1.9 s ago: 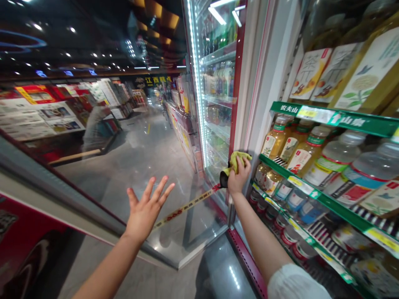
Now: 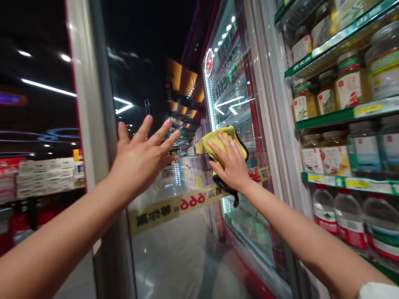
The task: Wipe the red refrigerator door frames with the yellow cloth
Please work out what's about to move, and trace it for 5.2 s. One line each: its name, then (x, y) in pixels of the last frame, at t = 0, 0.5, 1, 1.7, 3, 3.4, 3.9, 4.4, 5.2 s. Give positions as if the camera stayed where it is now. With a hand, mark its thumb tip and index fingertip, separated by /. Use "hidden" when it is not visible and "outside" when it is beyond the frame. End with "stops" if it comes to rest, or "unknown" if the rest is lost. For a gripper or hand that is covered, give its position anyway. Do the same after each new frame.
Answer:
yellow cloth with black trim: (223, 148) (196, 163) (151, 147) (121, 153) (199, 150) (206, 128) (246, 140) (258, 139) (275, 148)
left hand: (174, 155)/(181, 134) (147, 217)/(158, 197) (121, 252)/(130, 220) (122, 254)/(116, 223) (163, 219)/(150, 188) (168, 199)/(150, 168) (196, 189)/(197, 164) (199, 188)/(199, 161) (204, 185)/(205, 157)
right hand: (214, 156)/(212, 138) (180, 176)/(169, 162) (139, 160)/(123, 148) (117, 161)/(86, 159) (180, 159)/(174, 140) (189, 136)/(186, 117) (231, 137)/(232, 121) (244, 127)/(246, 115) (267, 148)/(260, 136)

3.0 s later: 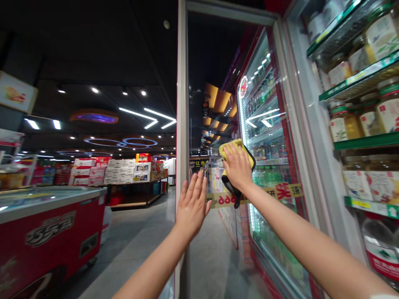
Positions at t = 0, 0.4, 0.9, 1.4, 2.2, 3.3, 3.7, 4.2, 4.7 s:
yellow cloth with black trim: (236, 157) (241, 142) (275, 153) (287, 152) (307, 162) (296, 158) (268, 162) (254, 161) (231, 166)
left hand: (210, 199)/(205, 177) (214, 187)/(207, 164) (232, 184)/(234, 166) (234, 184)/(236, 164) (238, 182)/(241, 161) (238, 187)/(236, 165) (224, 192)/(226, 171) (200, 207)/(204, 186) (195, 215)/(185, 187)
right hand: (221, 162)/(219, 149) (228, 147)/(228, 134) (261, 149)/(262, 137) (273, 141)/(276, 131) (298, 161)/(291, 150) (286, 151)/(281, 143) (260, 162)/(254, 155) (241, 162)/(236, 152) (219, 175)/(212, 164)

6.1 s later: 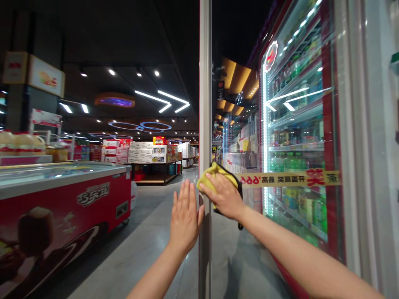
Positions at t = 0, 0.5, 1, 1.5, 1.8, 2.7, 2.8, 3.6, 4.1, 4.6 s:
yellow cloth with black trim: (218, 183) (229, 176) (243, 176) (258, 172) (296, 150) (314, 148) (326, 161) (333, 149) (358, 145) (357, 157)
left hand: (200, 204)/(195, 185) (207, 200)/(210, 181) (209, 199)/(212, 181) (232, 187)/(238, 167) (246, 180)/(249, 158) (275, 182)/(285, 159) (277, 183)/(285, 161) (283, 185)/(288, 163) stops
right hand: (214, 189)/(201, 181) (217, 184)/(211, 172) (237, 178)/(228, 165) (249, 176)/(240, 163) (280, 155)/(279, 139) (298, 154)/(298, 137) (307, 160)/(310, 143) (318, 151)/(316, 136) (344, 147)/(340, 133) (340, 155)/(339, 142)

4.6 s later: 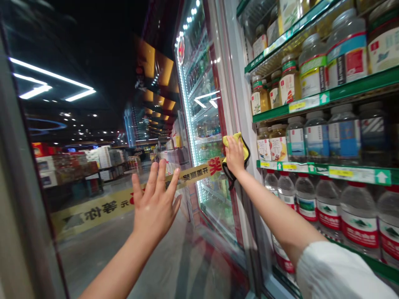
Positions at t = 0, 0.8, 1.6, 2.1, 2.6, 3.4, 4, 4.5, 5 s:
yellow cloth with black trim: (236, 149) (215, 170) (176, 173) (129, 196) (112, 216) (83, 221) (92, 221) (122, 197) (133, 208)
left hand: (181, 194)/(180, 169) (175, 201)/(176, 175) (134, 234)/(121, 203) (94, 270)/(68, 238) (85, 285)/(43, 259) (88, 294)/(56, 268) outside outside (94, 291)/(85, 259)
right hand: (227, 150)/(226, 139) (210, 174)/(203, 163) (166, 182)/(156, 170) (118, 210)/(95, 203) (97, 236)/(66, 239) (62, 243)/(31, 249) (66, 254)/(34, 256) (109, 215)/(89, 206) (124, 229)/(101, 226)

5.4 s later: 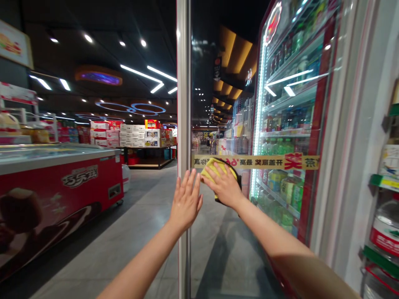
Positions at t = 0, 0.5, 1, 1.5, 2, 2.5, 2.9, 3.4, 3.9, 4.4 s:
yellow cloth with black trim: (220, 175) (242, 171) (269, 160) (299, 163) (320, 161) (341, 160) (325, 225) (307, 194) (284, 203) (281, 200)
left hand: (200, 194)/(201, 175) (218, 188)/(217, 168) (228, 192)/(221, 167) (239, 194)/(244, 172) (248, 203)/(250, 173) (252, 201)/(251, 172) (255, 200)/(254, 172) (254, 200)/(252, 172) stops
right hand: (214, 187)/(203, 180) (234, 182)/(224, 171) (258, 169)/(252, 154) (285, 166)/(286, 150) (305, 163)/(306, 148) (330, 163)/(329, 147) (317, 226)/(314, 207) (302, 198)/(303, 181) (282, 204)/(281, 188) (273, 202)/(269, 190)

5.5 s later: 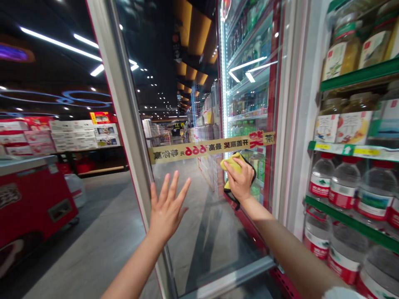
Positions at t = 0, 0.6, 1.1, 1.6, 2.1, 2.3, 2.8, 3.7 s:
yellow cloth with black trim: (238, 170) (224, 163) (200, 165) (180, 166) (155, 181) (148, 138) (169, 222) (184, 202)
left hand: (189, 205)/(192, 179) (172, 213)/(167, 188) (155, 220)/(139, 201) (152, 225)/(140, 202) (153, 226)/(136, 205) (154, 227)/(136, 205) (140, 259)/(128, 237) (152, 245)/(157, 219)
right hand: (226, 171)/(221, 165) (216, 168)/(207, 157) (192, 172)/(180, 161) (172, 173)/(159, 166) (143, 193)/(130, 194) (129, 155)/(119, 150) (161, 235)/(148, 240) (178, 217)/(167, 213)

